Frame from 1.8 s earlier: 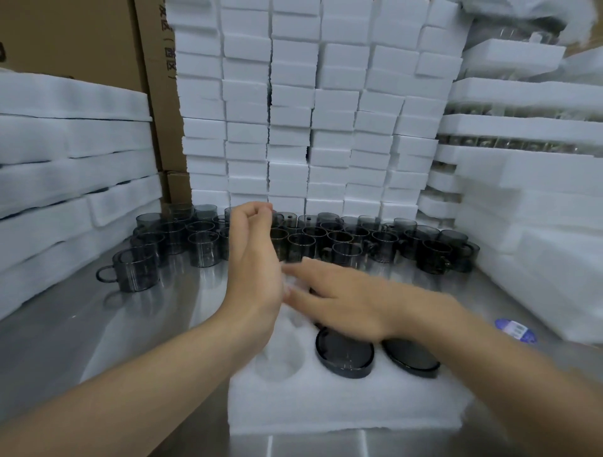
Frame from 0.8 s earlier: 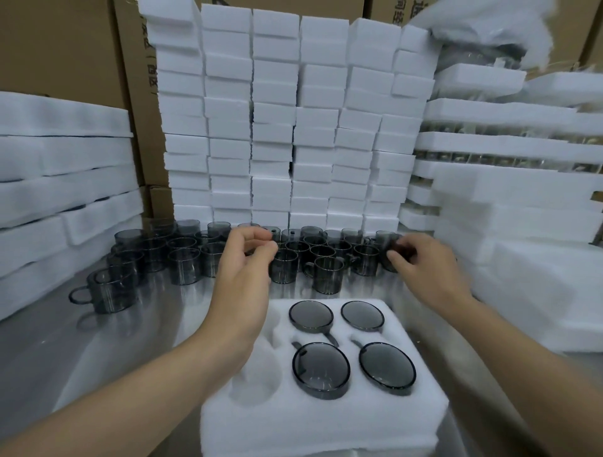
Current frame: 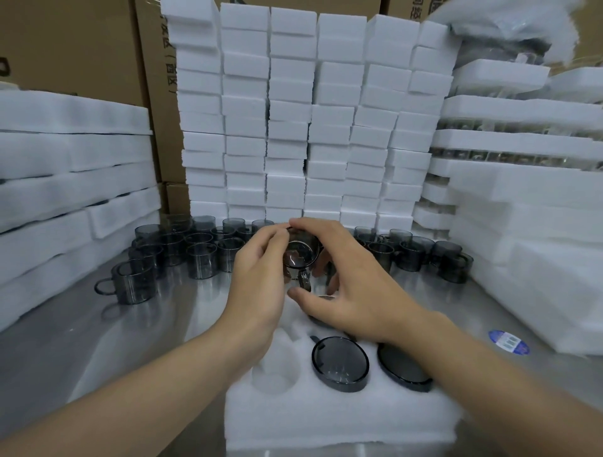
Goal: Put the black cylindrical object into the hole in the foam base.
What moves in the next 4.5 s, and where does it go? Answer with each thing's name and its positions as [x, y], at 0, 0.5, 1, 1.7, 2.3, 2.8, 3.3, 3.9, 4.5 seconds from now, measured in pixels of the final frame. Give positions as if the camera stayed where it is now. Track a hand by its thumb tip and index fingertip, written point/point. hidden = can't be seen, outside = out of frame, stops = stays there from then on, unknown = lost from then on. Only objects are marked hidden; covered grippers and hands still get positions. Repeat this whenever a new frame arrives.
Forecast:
smoky black glass cup: [301, 253] [310, 227] [323, 239] [315, 237] [313, 247] [309, 262] [309, 259] [282, 260] [286, 248]
left hand: [282, 232]/[303, 227] [271, 220]/[302, 205] [310, 241]/[319, 209] [300, 231]/[302, 221] [308, 229]/[318, 242] [286, 224]/[317, 245] [282, 217]/[327, 256] [268, 220]/[308, 240] [273, 220]/[299, 239]
right hand: [294, 289]/[292, 222] [304, 263]/[316, 193] [369, 207]/[315, 253] [340, 222]/[334, 200] [327, 236]/[321, 210] [303, 270]/[300, 223] [295, 267]/[308, 235] [270, 278]/[288, 239] [280, 271]/[296, 251]

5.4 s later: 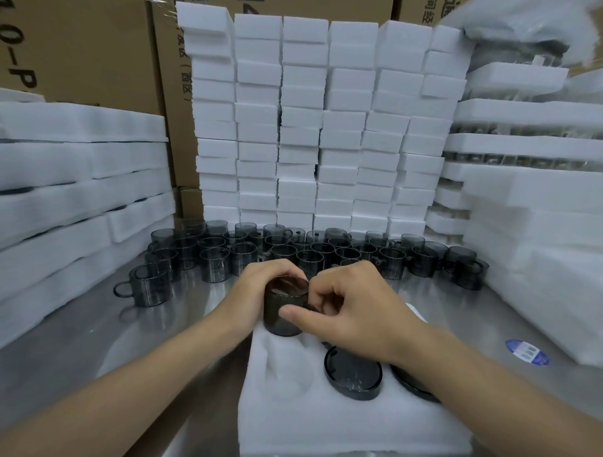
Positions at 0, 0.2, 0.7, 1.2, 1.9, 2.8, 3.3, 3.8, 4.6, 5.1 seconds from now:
smoky black glass cup: [285, 305] [286, 306] [285, 306] [288, 319] [290, 320] [303, 321] [303, 321] [303, 321] hidden hidden
smoky black glass cup: [351, 281] [351, 281] [351, 281] [351, 281] [351, 281] [325, 250] [325, 235] [316, 236] stops
left hand: [289, 261]/[304, 284] [287, 265]/[301, 284] [295, 269]/[302, 279] [320, 297]/[320, 301] [318, 296]/[320, 300] [311, 236]/[317, 220] [313, 233]/[301, 230] [320, 254]/[327, 228] [329, 259]/[308, 203] [325, 262]/[304, 209]
right hand: [287, 308]/[333, 315] [290, 298]/[330, 317] [284, 310]/[329, 321] [376, 249]/[374, 248] [357, 308]/[360, 259] [320, 276]/[335, 260] [330, 261]/[342, 217] [325, 257]/[334, 228] [333, 261]/[339, 229] [329, 265]/[335, 251]

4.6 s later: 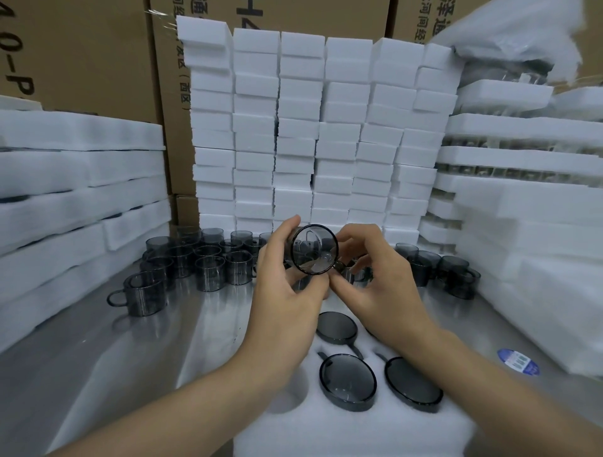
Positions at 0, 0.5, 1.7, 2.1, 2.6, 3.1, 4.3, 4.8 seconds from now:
smoky black glass cup: [313, 249] [309, 250] [314, 266] [314, 266] [315, 268] [317, 269] [318, 270] [323, 269]
left hand: [324, 269]/[304, 214] [320, 272]/[300, 220] [322, 296]/[320, 244] [323, 295]/[321, 244] [323, 294]/[322, 247] [328, 294]/[324, 247] [329, 290]/[318, 243] [340, 286]/[328, 245]
right hand: [328, 271]/[334, 240] [324, 275]/[331, 261] [318, 295]/[318, 269] [318, 295]/[320, 273] [315, 295]/[320, 276] [314, 298]/[315, 273] [315, 296]/[316, 275] [313, 298]/[332, 268]

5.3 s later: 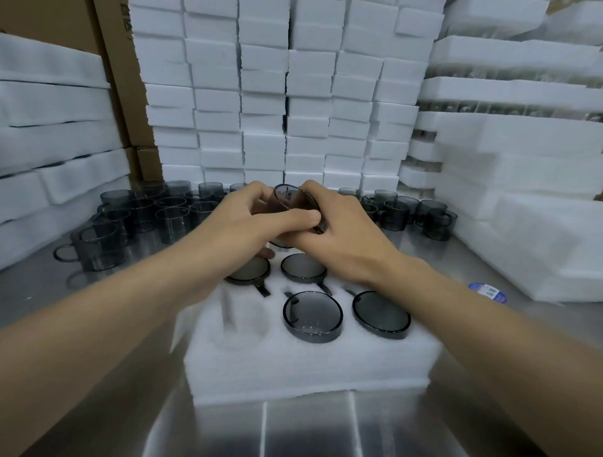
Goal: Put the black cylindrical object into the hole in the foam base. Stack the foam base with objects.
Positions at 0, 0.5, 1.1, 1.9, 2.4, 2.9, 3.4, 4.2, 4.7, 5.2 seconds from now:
smoky black glass cup: [292, 209] [255, 242] [247, 251] [250, 231] [237, 281] [223, 299] [212, 301] [246, 310] [243, 317] [237, 321]
left hand: [318, 218]/[297, 210] [271, 229]/[270, 226] [233, 242]/[269, 223] [246, 197]/[266, 216] [244, 242]/[270, 241] [240, 265]/[269, 253] [229, 265]/[273, 252] [237, 288]/[271, 256] [235, 297]/[275, 254] [233, 304]/[272, 245]
right hand: [278, 230]/[296, 218] [274, 218]/[278, 224] [274, 216]/[273, 218] [247, 256]/[262, 216] [227, 314]/[258, 259] [189, 339]/[230, 287] [185, 348]/[192, 285] [191, 347]/[245, 307] [194, 358]/[239, 300] [203, 352]/[237, 304]

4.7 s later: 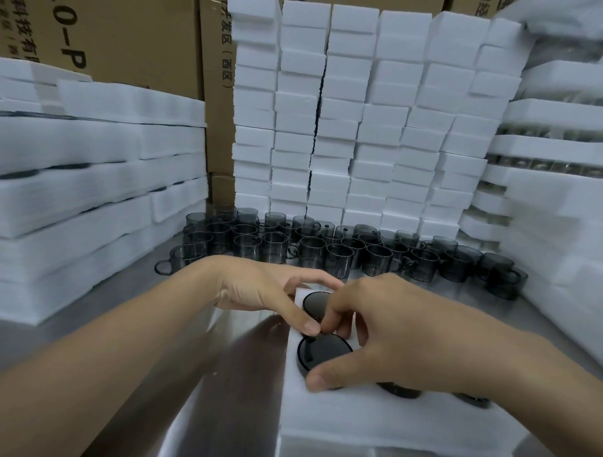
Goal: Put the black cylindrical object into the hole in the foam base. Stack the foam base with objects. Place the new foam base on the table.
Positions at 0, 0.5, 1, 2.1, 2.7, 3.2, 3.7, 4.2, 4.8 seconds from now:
smoky black glass cup: [324, 355] [321, 359] [336, 350] hidden hidden hidden hidden hidden hidden
white foam tray with cups: [400, 388] [400, 388] [403, 370] outside [5, 74] [3, 84] stops
white foam tray: hidden hidden outside outside outside outside outside outside [402, 325]
left hand: [311, 332]/[347, 296] [314, 341]/[346, 287] [354, 327]/[337, 302] outside outside [243, 332]/[264, 273] [242, 339]/[255, 293] [257, 331]/[230, 357] [257, 340]/[221, 376]
right hand: [301, 393]/[326, 340] [307, 388]/[326, 345] [440, 284]/[465, 326] [385, 321]/[385, 345] [390, 342]/[393, 354] outside [592, 234]/[593, 204] [595, 229]/outside [377, 366]/[373, 341]

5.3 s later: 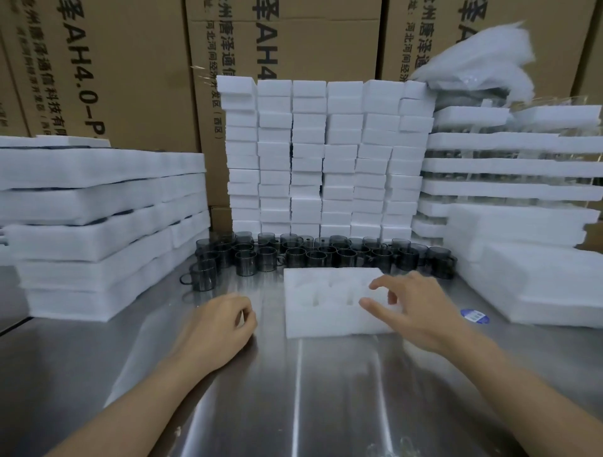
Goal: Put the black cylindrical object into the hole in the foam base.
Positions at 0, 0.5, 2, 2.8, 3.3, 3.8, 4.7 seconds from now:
white foam tray: [339, 302] [343, 311] [353, 318] [353, 318] [353, 318] [353, 318] [356, 313]
smoky black glass cup: [204, 275] [205, 271] [352, 264] [362, 260] [365, 265] [364, 275] [386, 301]
left hand: [251, 307]/[243, 324] [229, 272]/[209, 257] [349, 286]/[331, 236] [336, 274]/[340, 250] [337, 291]/[343, 239] [358, 297]/[354, 250] [351, 315]/[347, 312]
right hand: [366, 297]/[369, 288] [363, 295]/[378, 305] [355, 295]/[361, 241] [358, 279]/[364, 247] [359, 283]/[389, 222] [343, 298]/[368, 229] [372, 294]/[370, 290]

